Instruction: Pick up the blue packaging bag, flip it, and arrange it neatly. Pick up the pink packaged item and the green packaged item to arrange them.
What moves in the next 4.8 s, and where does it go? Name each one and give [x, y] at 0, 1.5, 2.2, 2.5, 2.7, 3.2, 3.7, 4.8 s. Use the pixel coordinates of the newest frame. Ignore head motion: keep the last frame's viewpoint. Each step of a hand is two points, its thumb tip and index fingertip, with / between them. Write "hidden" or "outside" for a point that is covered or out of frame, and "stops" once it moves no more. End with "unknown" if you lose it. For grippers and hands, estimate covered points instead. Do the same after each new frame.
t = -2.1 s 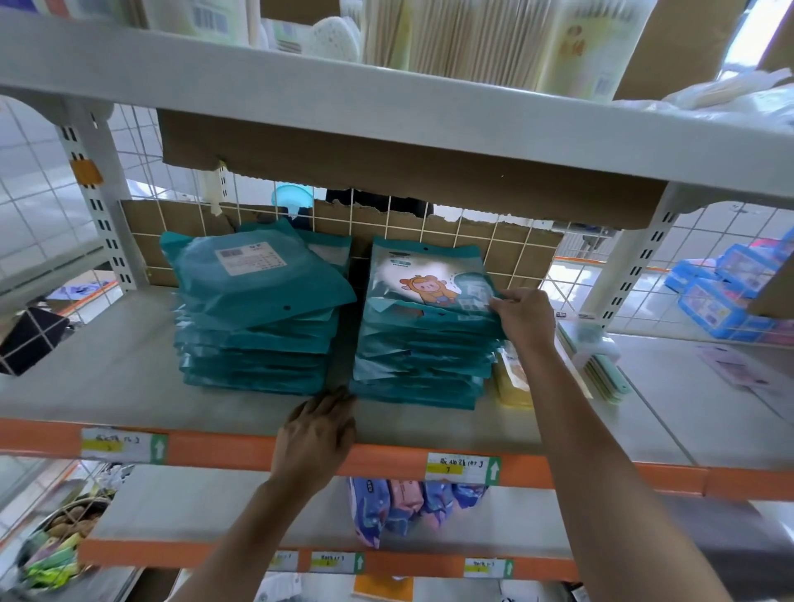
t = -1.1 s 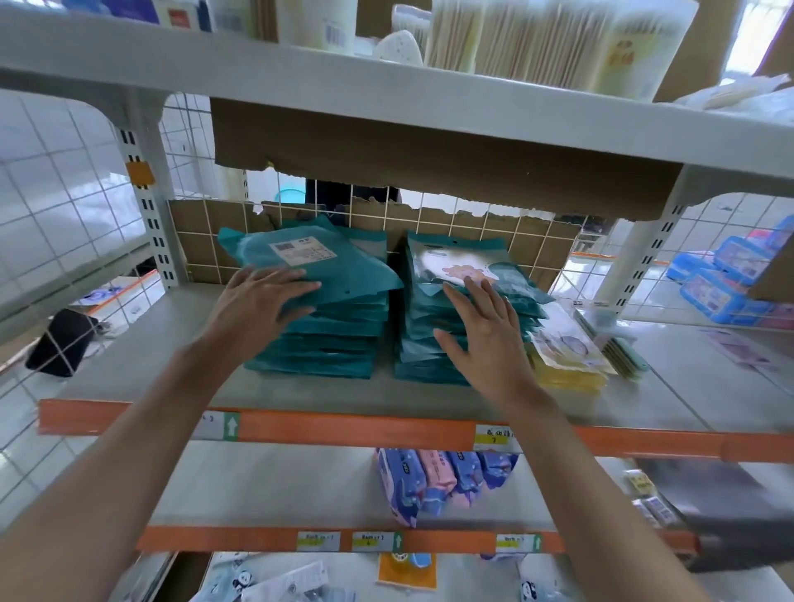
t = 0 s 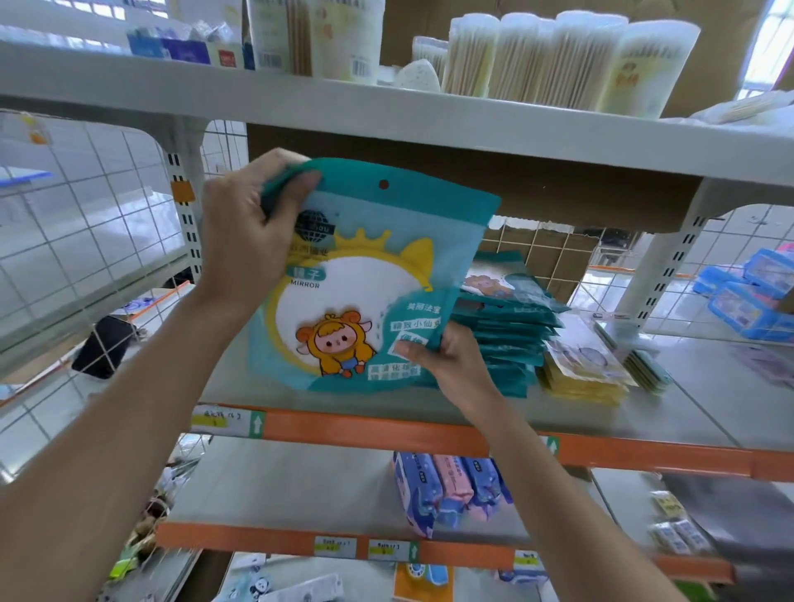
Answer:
teal cartoon packaging bag: [362, 276] [345, 276] [346, 271] [347, 270] [345, 270] [347, 270] [347, 268] [420, 289]
left hand: [316, 159]/[324, 157] [304, 276]/[286, 261] [330, 304]/[331, 267] [322, 308]/[326, 271] [326, 308]/[322, 273] [342, 314]/[337, 272] [344, 300]/[353, 271] [655, 450]/[632, 381]
right hand: [395, 345]/[393, 326] [388, 385]/[404, 350] [388, 385]/[404, 349] [389, 386]/[404, 348] [389, 385]/[404, 348] [388, 386]/[404, 348] [390, 387]/[403, 350] [683, 475]/[668, 423]

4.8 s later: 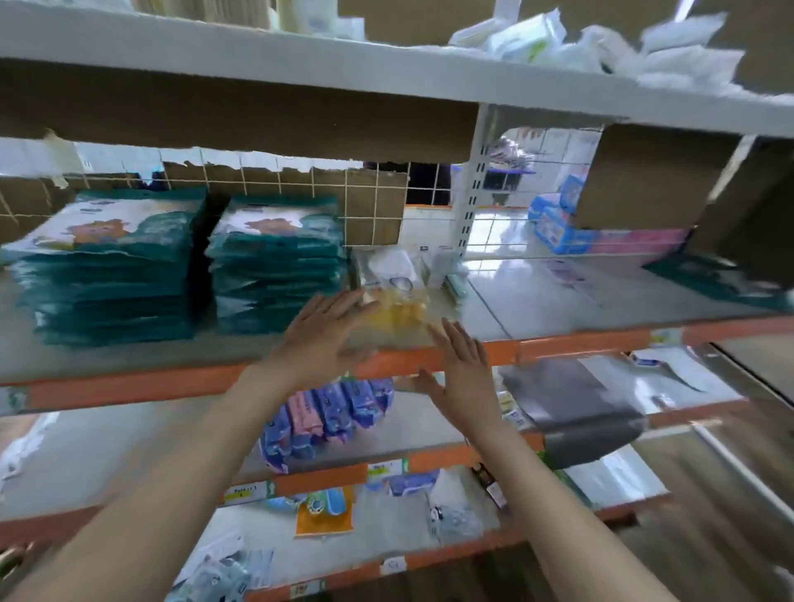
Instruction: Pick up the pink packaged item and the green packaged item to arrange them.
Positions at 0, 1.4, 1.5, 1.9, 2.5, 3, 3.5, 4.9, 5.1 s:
pink packaged mirror with pale blue handle: [569, 276] [569, 276] [569, 276] [569, 276] [569, 276] [569, 276] [571, 272] [565, 269] [531, 278]
pink packaged mirror with cream handle: hidden [743, 285] [743, 285] [743, 285] [741, 286] [745, 293] [695, 273] [604, 287] [577, 296]
left hand: [383, 347]/[382, 294] [590, 287]/[581, 259] [597, 282]/[586, 255] [638, 277]/[618, 256] [683, 279]/[664, 260] [664, 276]/[646, 257] [577, 268]/[544, 265] [544, 257]/[550, 248] [508, 265]/[518, 258]
right hand: [420, 365]/[428, 327] [635, 281]/[625, 261] [640, 278]/[629, 258] [675, 276]/[672, 253] [729, 273]/[718, 274] [725, 282]/[735, 280] [686, 263]/[692, 259] [600, 268]/[607, 269] [577, 272]/[578, 275]

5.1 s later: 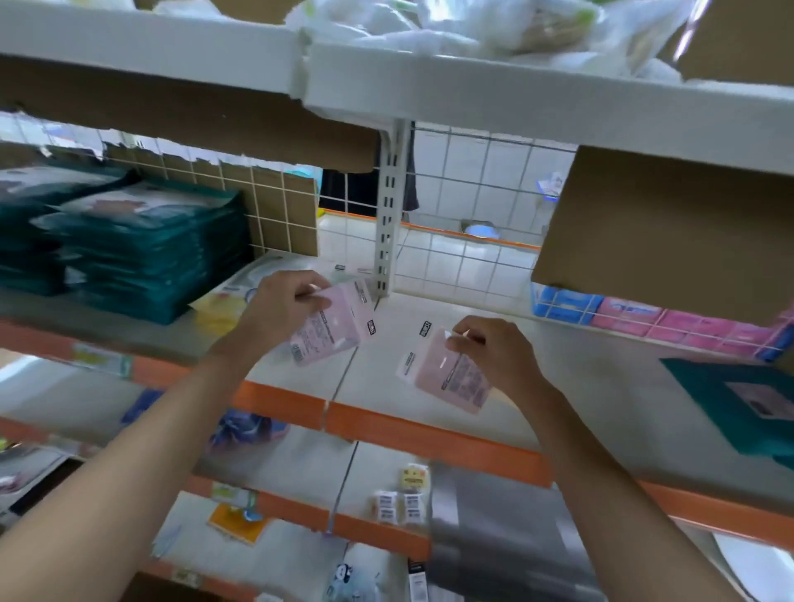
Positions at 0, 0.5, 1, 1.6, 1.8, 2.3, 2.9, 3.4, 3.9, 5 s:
pink packaged mirror with pale blue handle: [330, 324] [268, 306] [299, 267] [320, 258] [324, 248] [269, 227] [262, 256] [301, 252] [321, 274] [294, 256]
pink packaged mirror with cream handle: [449, 371] [379, 360] [369, 369] [374, 375] [374, 375] [374, 375] [374, 375] [374, 375] [368, 371] [371, 369]
left hand: [325, 301]/[334, 294] [265, 288]/[268, 276] [294, 253]/[295, 247] [326, 255]/[329, 247] [349, 276]/[339, 241] [305, 252]/[325, 264] [293, 284]/[294, 284] [320, 264]/[316, 251] [330, 285]/[321, 269] [349, 292]/[347, 267]
right hand: [448, 337]/[453, 341] [370, 329]/[376, 330] [372, 337]/[375, 344] [354, 284]/[350, 277] [365, 280]/[367, 274] [359, 275]/[358, 269] [336, 284]/[334, 287] [357, 331]/[373, 323] [342, 344]/[362, 329] [345, 357]/[371, 329]

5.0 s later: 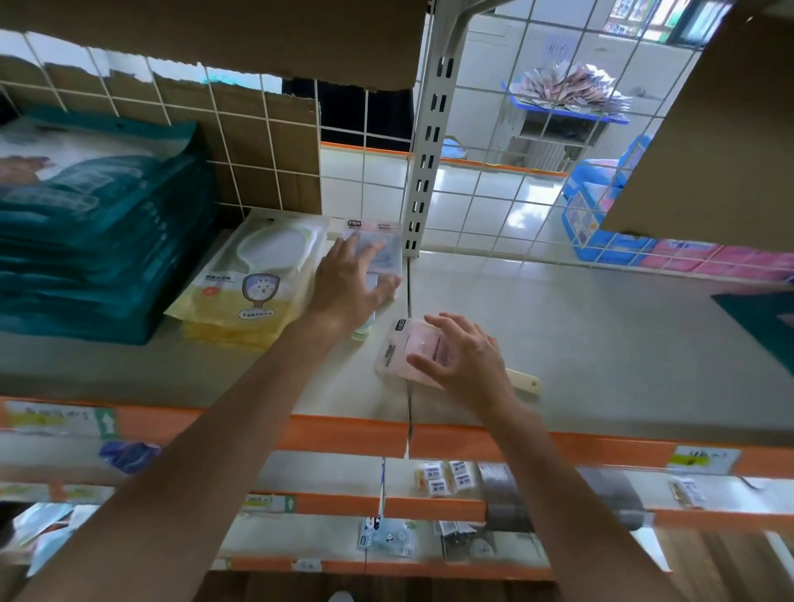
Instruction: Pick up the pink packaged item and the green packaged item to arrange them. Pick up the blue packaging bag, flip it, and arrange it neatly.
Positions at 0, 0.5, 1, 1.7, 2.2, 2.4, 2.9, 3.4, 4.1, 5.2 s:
pink packaged mirror with pale blue handle: [375, 252] [355, 299] [355, 299] [355, 299] [355, 299] [355, 299] hidden hidden hidden hidden
pink packaged mirror with cream handle: [422, 354] [441, 326] [431, 278] [394, 253] [383, 266] [384, 264] [375, 254] [371, 251] stops
left hand: [396, 269]/[381, 232] [392, 298]/[393, 278] [403, 295]/[404, 295] [336, 247]/[341, 243] [345, 383]/[345, 332] [348, 380]/[345, 332] [348, 386]/[345, 333] [337, 384]/[344, 333] [221, 314]/[199, 288] [650, 457]/[625, 381]
right hand: [406, 354]/[424, 311] [441, 360]/[452, 309] [467, 282]/[408, 283] [398, 341]/[391, 344] [386, 309]/[381, 316] [380, 330]/[393, 303] [356, 312]/[372, 283] [359, 305]/[370, 280] [275, 344]/[305, 314] [668, 469]/[687, 417]

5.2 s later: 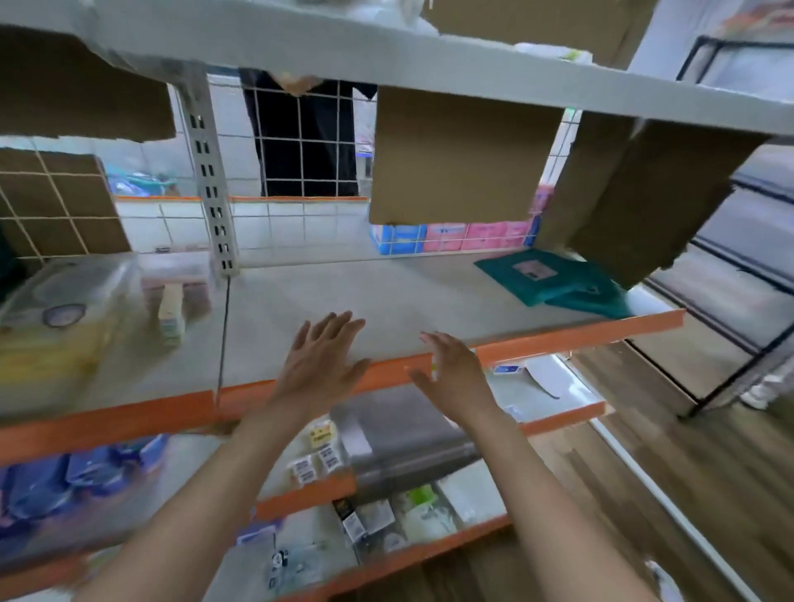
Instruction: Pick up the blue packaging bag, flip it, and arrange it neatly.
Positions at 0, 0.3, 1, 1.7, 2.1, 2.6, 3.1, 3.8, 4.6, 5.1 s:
teal packaging bag with pink label: [536, 273] [536, 273] [536, 273] [503, 292] [497, 296] [496, 303] [489, 285] [442, 249] [220, 332] [12, 347]
teal cartoon packaging bag with cream label: [593, 298] [593, 298] [593, 298] [593, 298] [580, 305] [579, 302] [591, 288] [576, 251] [386, 296] [206, 302]
left hand: [373, 351]/[363, 312] [423, 358]/[412, 319] [496, 286]/[485, 262] [535, 269]/[521, 251] [550, 270]/[512, 263] [537, 281]/[511, 277] [511, 252]/[500, 240] [457, 213]/[460, 207] [183, 287]/[190, 268] outside
right hand: [403, 363]/[419, 329] [465, 365]/[473, 328] [522, 289]/[526, 266] [571, 263]/[566, 251] [575, 271]/[571, 257] [573, 283]/[564, 262] [571, 263]/[563, 252] [552, 234]/[540, 215] [364, 267]/[362, 248] [205, 270]/[194, 253]

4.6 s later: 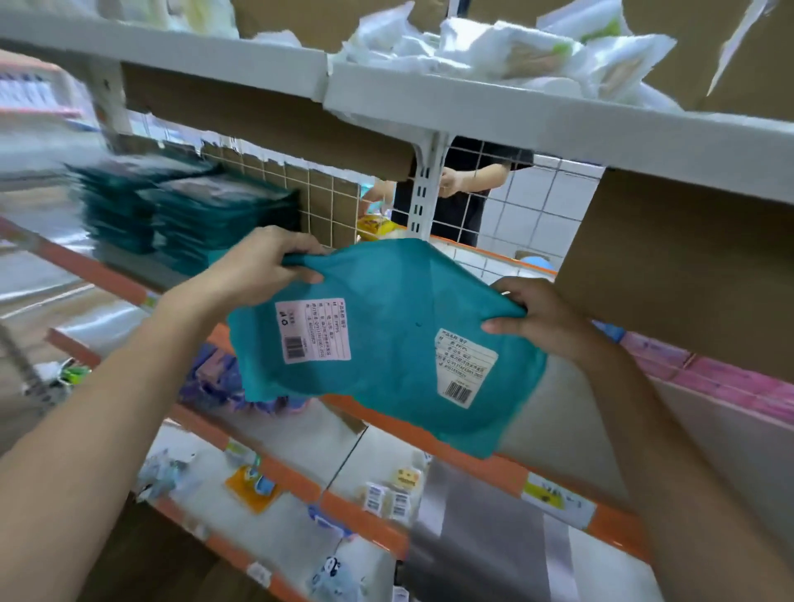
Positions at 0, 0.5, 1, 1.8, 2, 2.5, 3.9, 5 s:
teal packaging bag with pink label: [333, 323] [233, 272] [87, 246] [59, 166] [77, 151] [127, 167] [65, 151] [65, 151]
teal cartoon packaging bag with cream label: [465, 360] [325, 291] [134, 264] [32, 191] [43, 184] [7, 185] outside [29, 161]
left hand: [321, 277]/[332, 266] [230, 234]/[233, 228] [86, 212]/[99, 206] [15, 137]/[27, 141] [45, 133]/[51, 138] [84, 151]/[103, 148] [64, 183]/[85, 157] [88, 223]/[114, 204]
right hand: [479, 328]/[483, 308] [357, 276]/[355, 260] [206, 264]/[202, 245] [122, 199]/[119, 179] [124, 194]/[127, 179] [92, 199]/[97, 186] [36, 231]/[92, 197] [88, 223]/[109, 213]

